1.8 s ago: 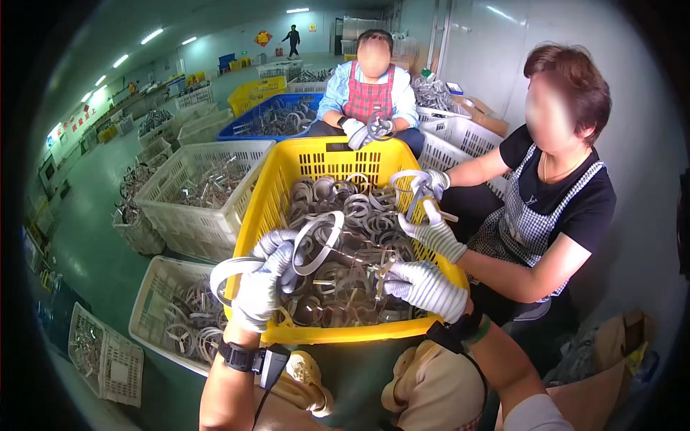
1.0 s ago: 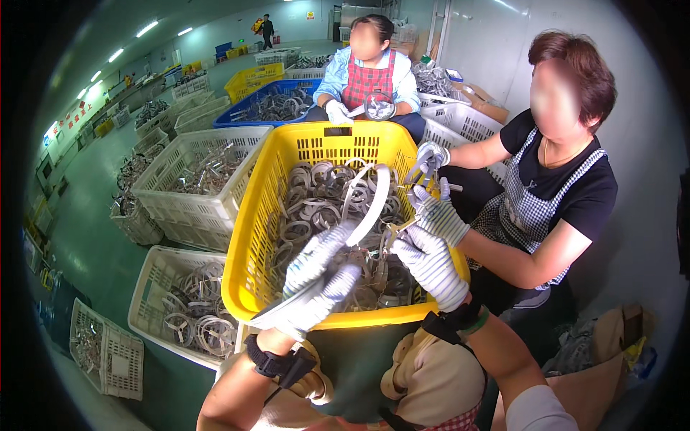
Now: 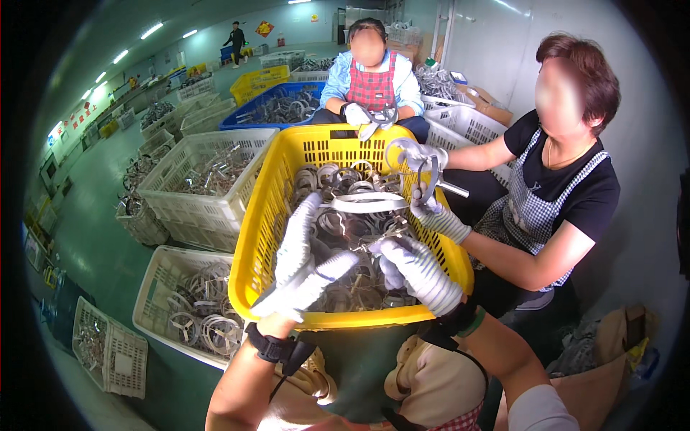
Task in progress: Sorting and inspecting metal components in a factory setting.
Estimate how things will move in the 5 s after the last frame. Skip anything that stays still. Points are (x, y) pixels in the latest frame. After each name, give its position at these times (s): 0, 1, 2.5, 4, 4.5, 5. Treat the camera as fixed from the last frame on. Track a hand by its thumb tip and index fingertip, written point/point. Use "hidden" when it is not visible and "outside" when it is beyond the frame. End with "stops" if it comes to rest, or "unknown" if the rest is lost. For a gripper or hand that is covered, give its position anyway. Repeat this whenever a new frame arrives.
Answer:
wavy wire rack with metal hook: (369, 221) (367, 227) (403, 238) (431, 220) (371, 228) (367, 227)
silver metal ring: (369, 201) (364, 218) (400, 235) (443, 235) (402, 247) (391, 250)
silver metal ring: hidden hidden hidden (389, 249) (329, 218) (338, 224)
silver metal ring: (278, 291) (281, 285) (312, 286) (291, 291) (255, 268) (253, 262)
left hand: (355, 263)/(315, 202) (354, 257)/(335, 209) (381, 260)/(379, 238) (360, 274)/(368, 263) (303, 228)/(313, 229) (306, 222)/(316, 222)
right hand: (384, 248)/(376, 254) (389, 247)/(369, 258) (413, 249)/(393, 263) (439, 232)/(414, 219) (407, 264)/(404, 241) (407, 265)/(398, 247)

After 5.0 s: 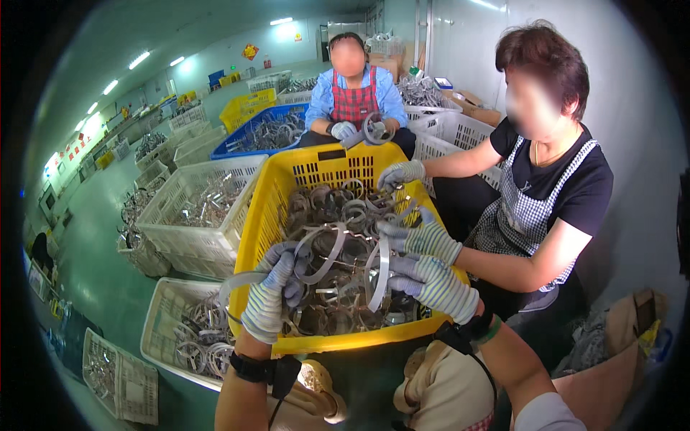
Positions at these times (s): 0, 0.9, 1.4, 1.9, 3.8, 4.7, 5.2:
wavy wire rack with metal hook: (350, 253) (355, 238) (357, 215) (339, 223) (398, 244) (346, 253) (345, 252)
silver metal ring: (378, 273) (385, 237) (370, 224) (349, 233) (399, 273) (381, 264) (372, 260)
silver metal ring: (320, 254) (333, 224) (347, 202) (333, 215) (398, 245) (356, 261) (352, 252)
silver metal ring: hidden hidden hidden hidden (350, 292) (319, 242) (322, 239)
silver metal ring: (244, 296) (260, 285) (263, 278) (270, 276) (328, 305) (250, 279) (248, 286)
left hand: (289, 255)/(300, 253) (323, 264)/(318, 249) (320, 247)/(315, 217) (321, 248)/(313, 223) (375, 323)/(373, 318) (291, 247)/(301, 246) (308, 257)/(312, 251)
right hand: (395, 286)/(385, 269) (397, 250)/(395, 223) (383, 238)/(377, 231) (365, 240)/(353, 250) (372, 282)/(365, 258) (381, 282)/(373, 256) (382, 275)/(381, 266)

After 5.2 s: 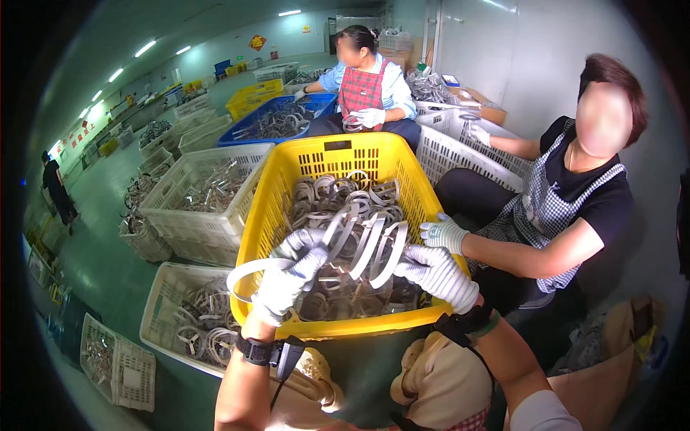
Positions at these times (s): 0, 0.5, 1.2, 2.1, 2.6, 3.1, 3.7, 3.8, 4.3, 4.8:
wavy wire rack with metal hook: (361, 246) (363, 263) (372, 265) (399, 224) (235, 168) hidden hidden hidden hidden hidden
silver metal ring: (388, 254) (389, 267) (398, 270) (408, 244) (240, 180) hidden hidden hidden hidden hidden
silver metal ring: (368, 246) (367, 260) (376, 262) (401, 218) (232, 157) hidden hidden hidden hidden hidden
silver metal ring: (339, 231) (343, 238) (350, 250) (391, 196) (226, 136) hidden hidden hidden hidden hidden
silver metal ring: (257, 279) (263, 297) (270, 317) (269, 312) (222, 274) (168, 320) (313, 253) (301, 263) (287, 248) (280, 226)
left hand: (323, 250)/(328, 243) (324, 258)/(326, 251) (336, 291)/(331, 280) (333, 270)/(332, 247) (265, 228)/(283, 231) (173, 334)/(173, 336) (348, 269)/(350, 267) (334, 275)/(336, 271) (330, 258)/(327, 255) (316, 230)/(318, 230)
right hand: (398, 271)/(396, 261) (401, 284)/(403, 268) (408, 285)/(407, 275) (426, 261)/(406, 274) (387, 258)/(372, 254) (384, 249)/(369, 250) (422, 237)/(403, 243) (425, 238)/(405, 243) (430, 245)/(412, 247) (350, 280)/(340, 286)

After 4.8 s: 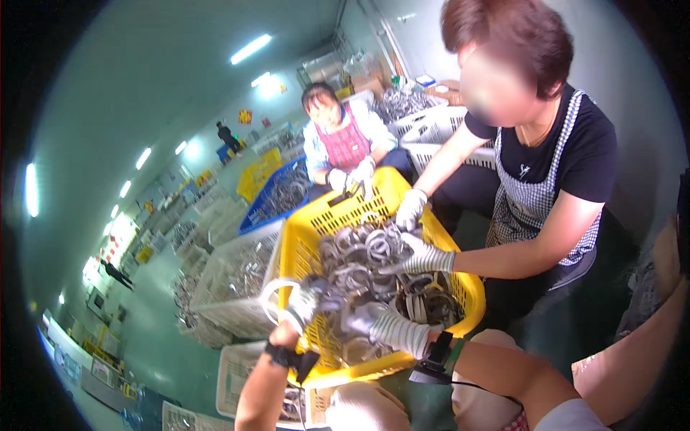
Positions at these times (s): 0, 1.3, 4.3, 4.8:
wavy wire rack with metal hook: hidden (364, 308) (226, 55) (244, 218)
left hand: (311, 292)/(315, 291) (333, 356)/(342, 345) unknown
right hand: (344, 325)/(343, 332) (364, 329)/(359, 328) (224, 83)/(227, 90) (249, 227)/(248, 236)

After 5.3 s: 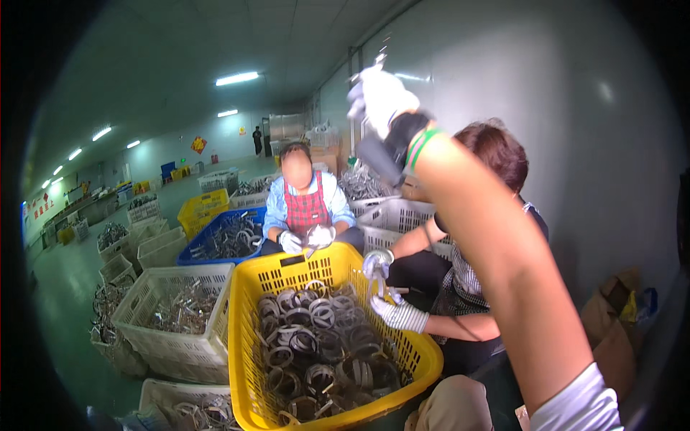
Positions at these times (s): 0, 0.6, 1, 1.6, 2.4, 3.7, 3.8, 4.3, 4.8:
silver metal ring: hidden (171, 416) (310, 386) (315, 372) (321, 354) (266, 394) (266, 394) (285, 406) (305, 407)
wavy wire rack with metal hook: (369, 65) (328, 295) (369, 344) (399, 332) (397, 339) (350, 366) (350, 366) (354, 352) (351, 356)
silver metal ring: hidden hidden hidden (352, 355) (351, 361) (319, 354) (320, 355) (331, 349) (346, 345)
right hand: (361, 78)/(349, 86) (327, 317)/(320, 325) (346, 368)/(339, 369) (373, 351)/(366, 353) (374, 357)/(363, 347) (376, 378)/(367, 364) (376, 378)/(367, 364) (372, 361)/(373, 349) (367, 374)/(363, 391)

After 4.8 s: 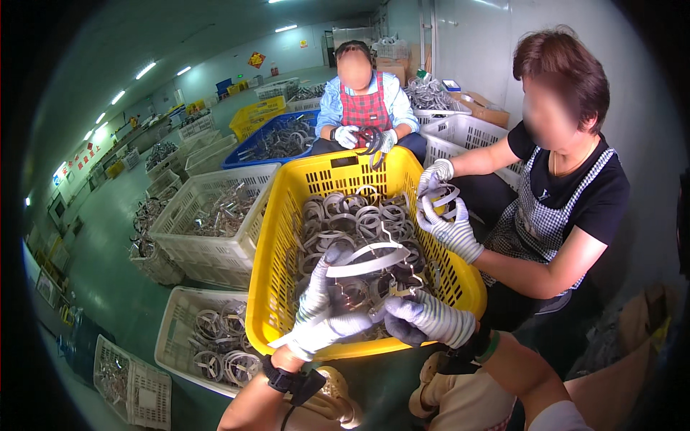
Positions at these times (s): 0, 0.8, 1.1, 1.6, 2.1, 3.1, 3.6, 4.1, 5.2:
silver metal ring: (296, 334) (295, 328) (290, 332) (290, 318) (289, 340) (288, 328) (361, 293) (323, 266) (339, 282)
wavy wire rack with metal hook: (372, 275) (369, 253) (377, 255) (372, 254) (373, 271) (401, 254) (398, 256) (370, 278) (365, 294)
silver metal ring: (369, 260) (369, 236) (375, 245) (370, 245) (375, 266) (408, 265) (413, 283) (401, 294) (388, 295)
left hand: (371, 333)/(350, 251) (368, 297)/(333, 244) (362, 287)/(344, 266) (360, 290)/(334, 245) (360, 302)/(351, 276) (357, 293)/(357, 282) (386, 336)/(385, 319) (290, 272)/(301, 265) (332, 321)/(327, 305)
right hand: (388, 303)/(379, 322) (399, 275)/(383, 288) (395, 277)/(382, 284) (397, 278)/(376, 289) (386, 291)/(375, 299) (392, 287)/(376, 289) (387, 293)/(378, 280) (395, 312)/(389, 286) (405, 300)/(399, 298)

